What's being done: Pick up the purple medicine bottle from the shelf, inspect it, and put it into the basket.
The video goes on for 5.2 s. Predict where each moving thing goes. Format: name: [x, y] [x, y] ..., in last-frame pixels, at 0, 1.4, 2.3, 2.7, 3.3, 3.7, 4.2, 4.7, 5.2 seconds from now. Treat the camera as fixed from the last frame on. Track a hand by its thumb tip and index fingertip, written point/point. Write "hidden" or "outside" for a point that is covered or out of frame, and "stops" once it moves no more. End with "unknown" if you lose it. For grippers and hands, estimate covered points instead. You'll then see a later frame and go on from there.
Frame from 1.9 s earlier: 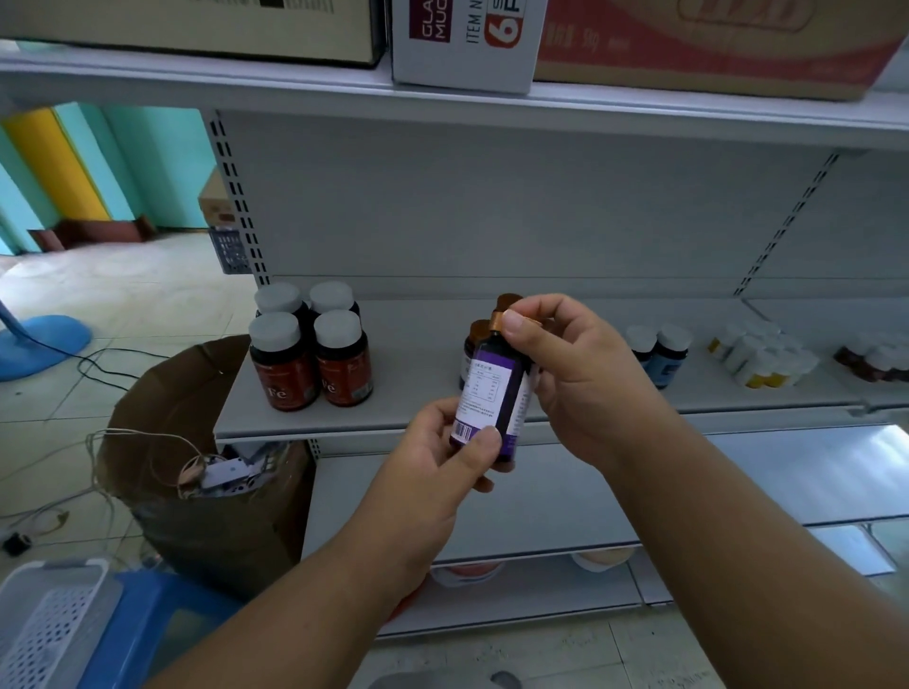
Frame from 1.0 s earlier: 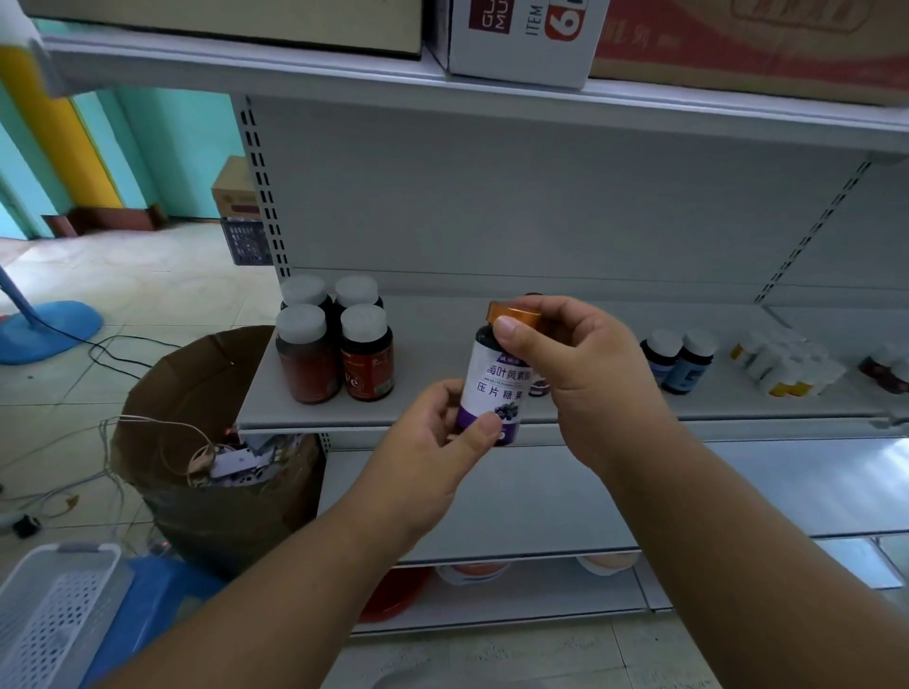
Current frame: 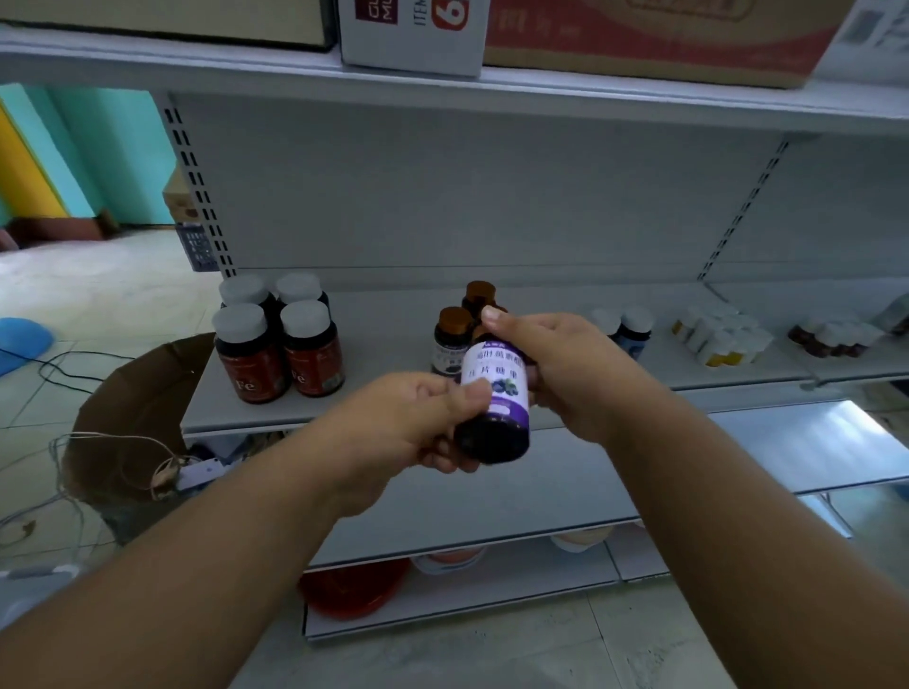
purple-label bottle with orange cap: [494, 393] outside outside stops
left hand: [511, 392]/[494, 415] outside outside outside [348, 538]/[337, 485] [453, 421]/[425, 362] [456, 417]/[418, 364] [453, 425]/[419, 365] [465, 402]/[435, 347]
right hand: [478, 315]/[477, 346] outside outside outside [344, 520]/[351, 457] [468, 369]/[476, 336] [467, 283]/[468, 283] [486, 266]/[483, 253] [508, 261]/[495, 251]

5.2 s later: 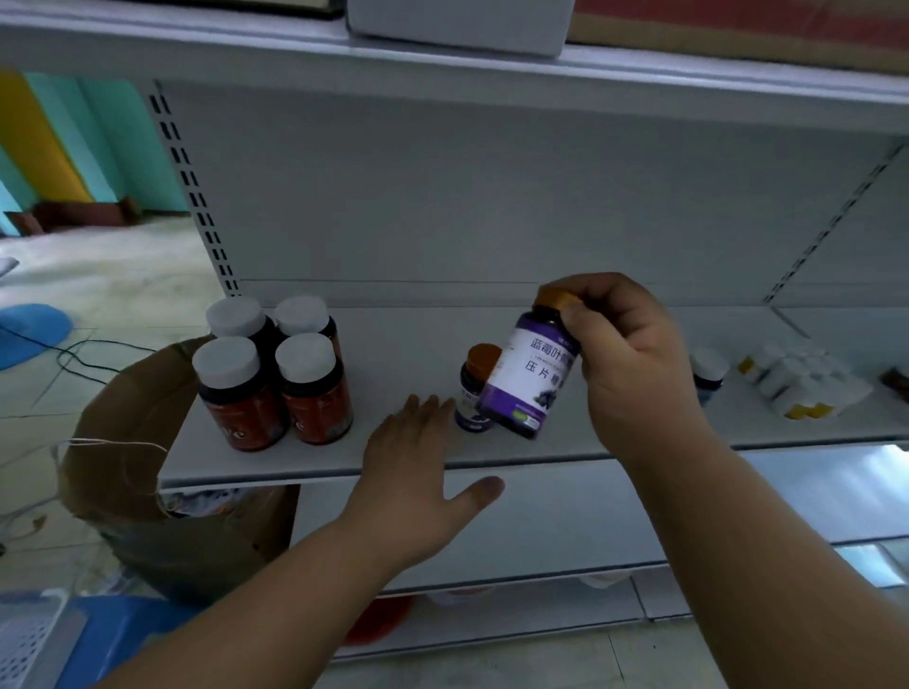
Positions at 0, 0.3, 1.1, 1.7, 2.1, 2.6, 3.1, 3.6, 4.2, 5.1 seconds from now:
purple-label bottle with orange cap: [530, 364] [515, 397] [499, 405] [504, 412] [516, 374] [572, 425] [555, 449] outside outside outside
left hand: [498, 478]/[461, 393] [528, 457]/[501, 402] [463, 436]/[496, 422] [507, 451]/[500, 426] [509, 403]/[522, 362] [579, 481]/[570, 431] [563, 452]/[559, 469] outside outside outside
right hand: [564, 307]/[548, 293] [537, 331]/[523, 325] [522, 342]/[520, 340] [506, 349]/[520, 324] [513, 416]/[537, 329] [587, 366]/[574, 345] [531, 372]/[522, 399] outside outside outside

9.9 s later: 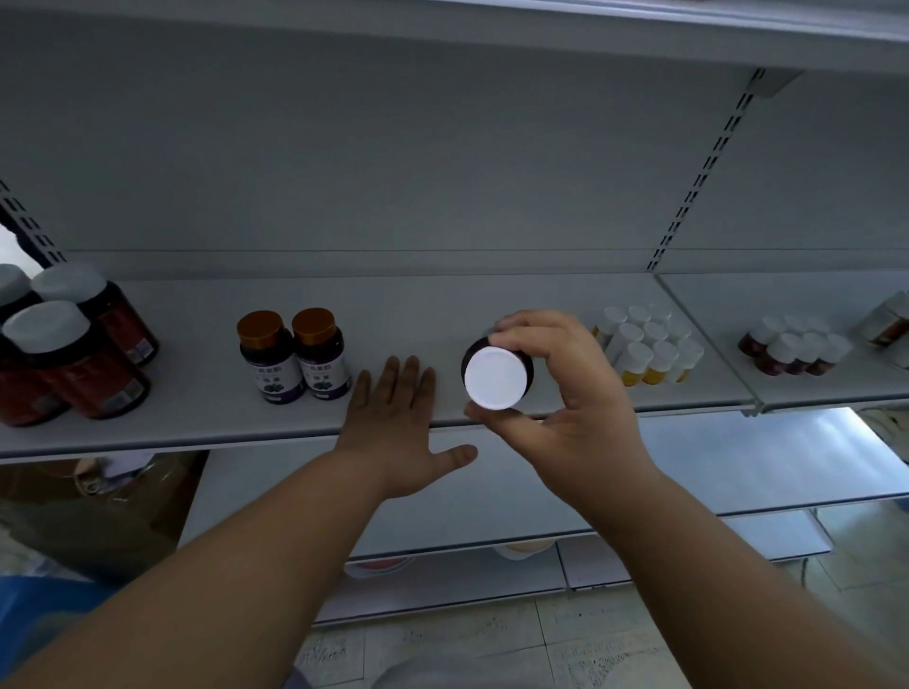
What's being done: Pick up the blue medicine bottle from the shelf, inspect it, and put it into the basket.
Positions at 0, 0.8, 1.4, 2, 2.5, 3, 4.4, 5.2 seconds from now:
blue-label bottle with white cap: [497, 374] [471, 331] [470, 354] stops
blue-label bottle with white cap: [508, 356] [508, 356] [501, 360] [548, 358] [553, 371] [559, 381] [536, 379] [529, 361]
right hand: [468, 402]/[489, 342] [467, 332]/[472, 290] [464, 354]/[468, 296] [550, 319]/[549, 318] [568, 320]/[502, 341] [574, 335]/[509, 356] [522, 366]/[533, 339] [537, 306]/[539, 328]

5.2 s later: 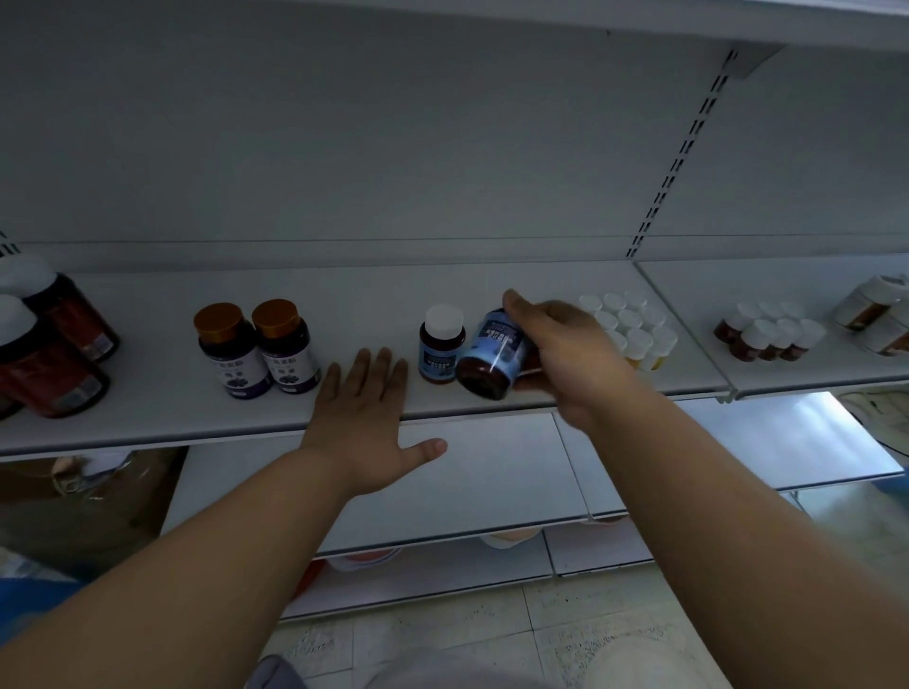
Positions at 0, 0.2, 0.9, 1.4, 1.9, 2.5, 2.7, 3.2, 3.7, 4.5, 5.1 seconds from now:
blue-label bottle with white cap: [497, 351] [506, 340] [481, 344] [486, 346] [494, 348] [345, 595] outside outside outside outside outside
left hand: [443, 439]/[403, 354] [444, 438]/[403, 354] [444, 441]/[402, 354] [438, 441]/[401, 356] [474, 514]/[430, 446] [389, 622]/[336, 579] outside outside outside outside outside
right hand: [503, 294]/[509, 317] [496, 324]/[522, 298] [486, 370]/[518, 322] [483, 344]/[495, 300] [495, 349]/[492, 304] [361, 557]/[343, 524] [141, 647]/[117, 632] outside outside outside outside

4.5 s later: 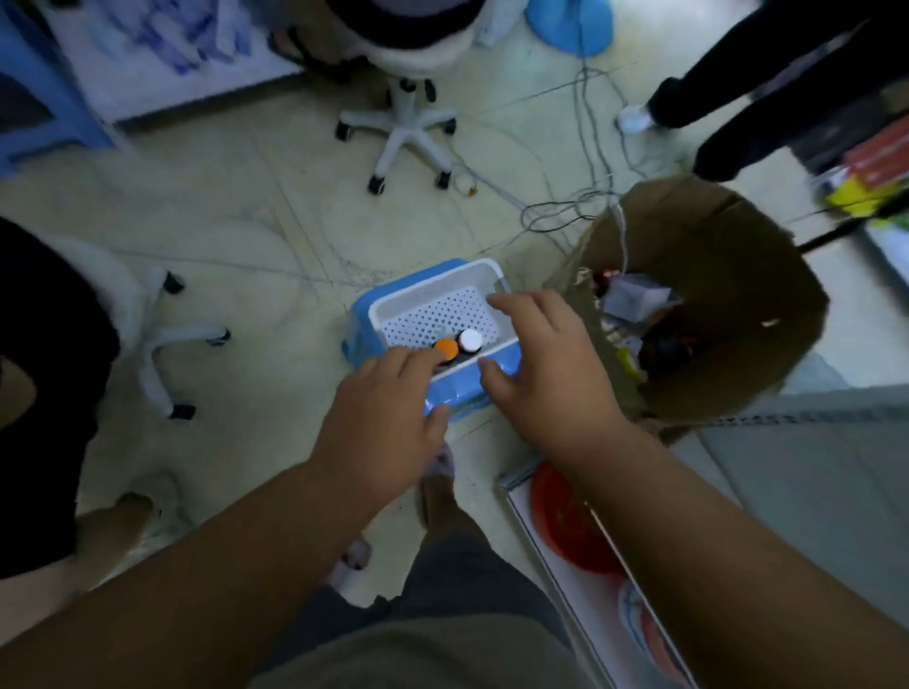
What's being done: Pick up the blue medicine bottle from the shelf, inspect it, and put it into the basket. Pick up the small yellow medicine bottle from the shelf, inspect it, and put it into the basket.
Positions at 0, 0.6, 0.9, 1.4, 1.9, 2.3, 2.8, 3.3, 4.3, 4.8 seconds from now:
left hand: [440, 408]/[438, 360] outside unknown

